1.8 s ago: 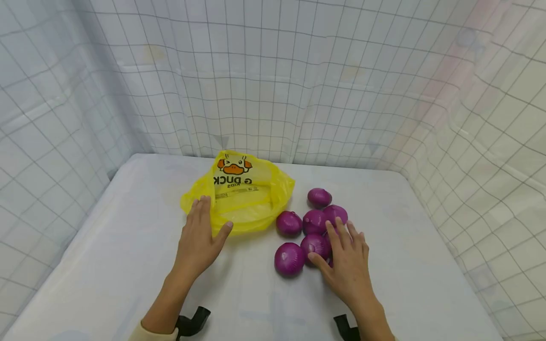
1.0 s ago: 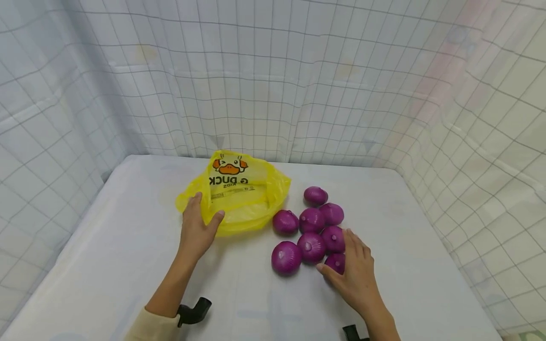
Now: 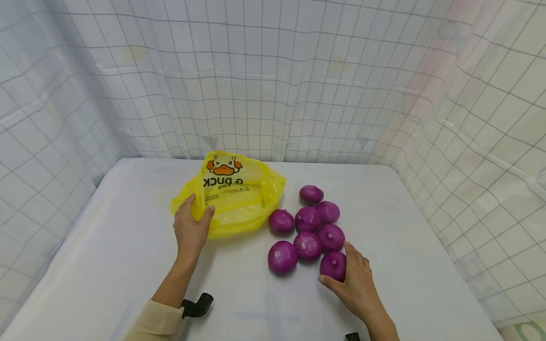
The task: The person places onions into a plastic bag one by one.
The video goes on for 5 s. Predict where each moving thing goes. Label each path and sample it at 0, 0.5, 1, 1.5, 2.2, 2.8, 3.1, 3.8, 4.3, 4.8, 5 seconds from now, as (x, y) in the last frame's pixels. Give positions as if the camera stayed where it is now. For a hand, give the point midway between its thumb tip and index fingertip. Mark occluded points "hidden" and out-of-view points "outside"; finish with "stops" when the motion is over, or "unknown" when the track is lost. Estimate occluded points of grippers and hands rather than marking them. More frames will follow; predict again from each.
purple onion: (334, 266) (333, 266) (333, 267) (333, 267) (335, 258) (307, 227) (280, 208) (239, 189) (229, 193) (222, 200) (222, 203)
left hand: (194, 200) (193, 204) (192, 203) (191, 203) (187, 202) (187, 201) (187, 201) (186, 199) stops
right hand: (323, 258) (325, 260) (326, 263) (326, 264) (327, 254) (298, 227) (272, 206) (230, 188) (220, 194) (214, 201) (213, 202)

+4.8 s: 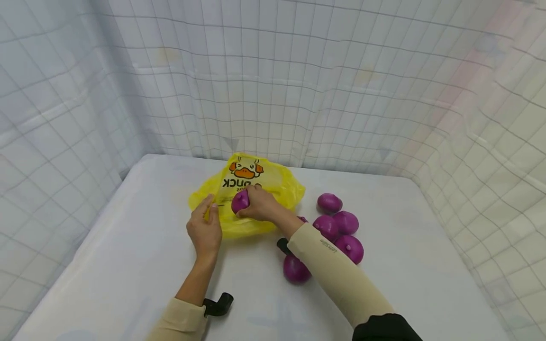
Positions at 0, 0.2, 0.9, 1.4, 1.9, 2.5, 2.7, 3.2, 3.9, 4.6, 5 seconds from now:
purple onion: (241, 202) (240, 204) (245, 210) (248, 213) stops
right hand: (233, 201) (232, 203) (234, 202) (259, 199) (315, 214) (348, 236) (349, 242) (345, 245) (343, 247) (344, 245) (349, 242)

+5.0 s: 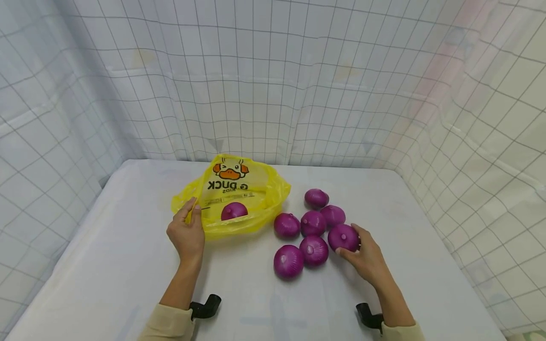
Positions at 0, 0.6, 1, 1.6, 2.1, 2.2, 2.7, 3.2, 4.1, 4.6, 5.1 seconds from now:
purple onion: (343, 240) (336, 222) (322, 213) (292, 194) (267, 184) (263, 183) (244, 183) (223, 192) (219, 198) (205, 213) (205, 213)
right hand: (336, 236) (328, 221) (314, 210) (284, 192) (258, 182) (253, 181) (234, 181) (214, 190) (211, 197) (213, 194) (227, 186)

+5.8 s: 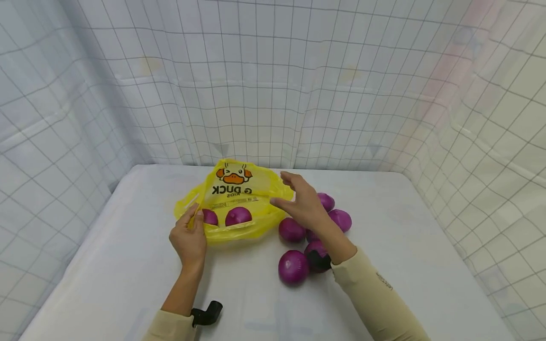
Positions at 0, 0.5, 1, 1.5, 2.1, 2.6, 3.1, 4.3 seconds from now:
purple onion: (340, 221) (340, 221) (340, 221) (340, 221) (338, 221) (339, 221) (341, 221) (336, 207)
right hand: (268, 187) (304, 191) (330, 202) (336, 214) (332, 218) (332, 218) (334, 219) (330, 205)

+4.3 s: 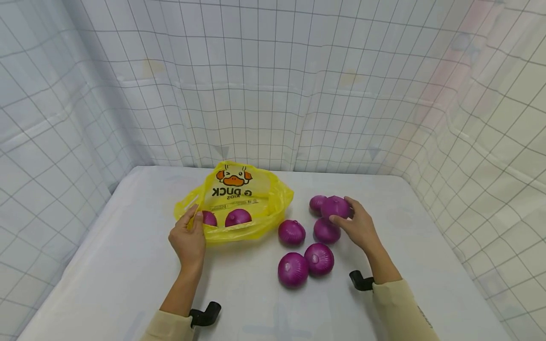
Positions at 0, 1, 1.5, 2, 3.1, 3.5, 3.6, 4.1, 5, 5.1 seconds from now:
purple onion: (335, 209) (285, 187) (260, 189) (245, 194) (227, 203) (221, 212) (223, 209) (226, 193) stops
right hand: (329, 207) (280, 186) (254, 187) (238, 191) (218, 201) (219, 202) (221, 201) (228, 198) (265, 188) (271, 188)

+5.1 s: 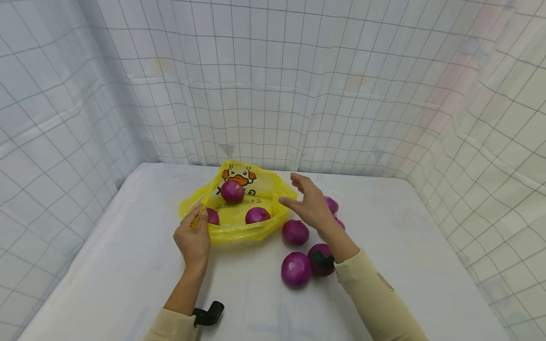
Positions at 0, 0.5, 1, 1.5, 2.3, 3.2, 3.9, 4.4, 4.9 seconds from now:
purple onion: (339, 225) (339, 225) (339, 225) (339, 225) (333, 226) (334, 222) (328, 214) (316, 205) (299, 195)
right hand: (277, 187) (307, 195) (322, 210) (326, 219) (324, 222) (325, 219) (317, 210) (306, 202) (289, 193)

